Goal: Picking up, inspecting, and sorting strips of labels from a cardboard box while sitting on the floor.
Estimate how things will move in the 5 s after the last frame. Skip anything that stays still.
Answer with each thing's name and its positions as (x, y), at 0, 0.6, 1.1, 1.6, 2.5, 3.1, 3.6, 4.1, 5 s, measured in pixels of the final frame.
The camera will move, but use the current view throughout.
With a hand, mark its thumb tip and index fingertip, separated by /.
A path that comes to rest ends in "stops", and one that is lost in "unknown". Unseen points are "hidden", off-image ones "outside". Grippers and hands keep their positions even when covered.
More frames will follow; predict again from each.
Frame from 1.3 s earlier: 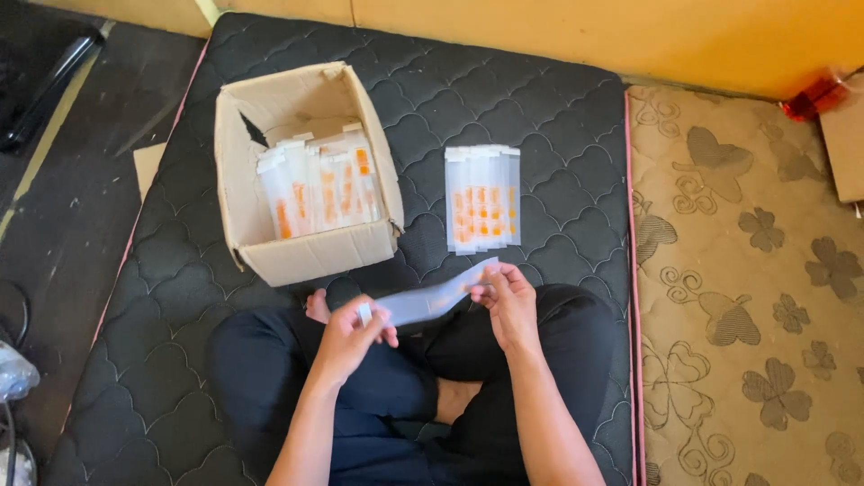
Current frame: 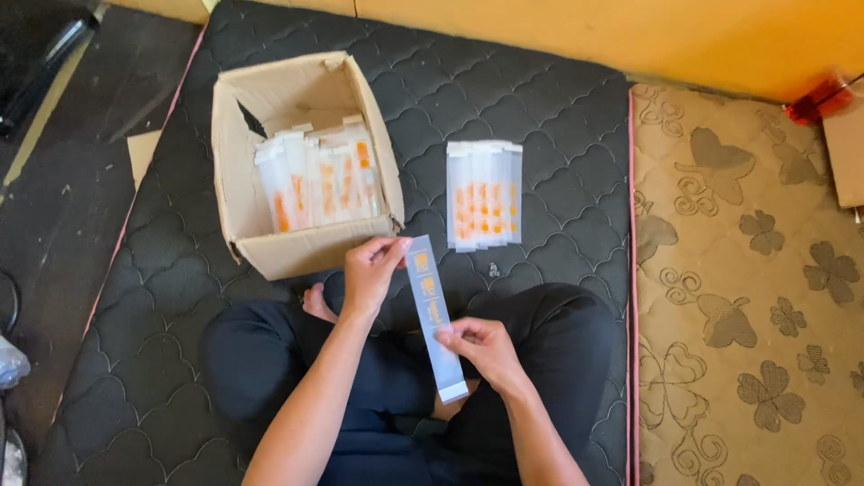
translucent label strip with orange print: (435, 319) (436, 311) (434, 311) (429, 313) (451, 304) (424, 293) (426, 302) (428, 306) (477, 231)
left hand: (408, 242)/(407, 241) (415, 234)/(418, 234) (410, 234)/(414, 236) (412, 237)/(413, 237) (434, 311)/(439, 317) (416, 243)/(409, 271) (418, 249)/(416, 265) (420, 252)/(414, 274) (482, 173)/(477, 173)
right hand: (434, 337)/(441, 336) (444, 355)/(444, 356) (445, 357)/(444, 355) (438, 360)/(442, 368) (461, 293)/(457, 303) (435, 296)/(419, 297) (442, 367)/(437, 357) (437, 369)/(447, 353) (480, 296)/(477, 289)

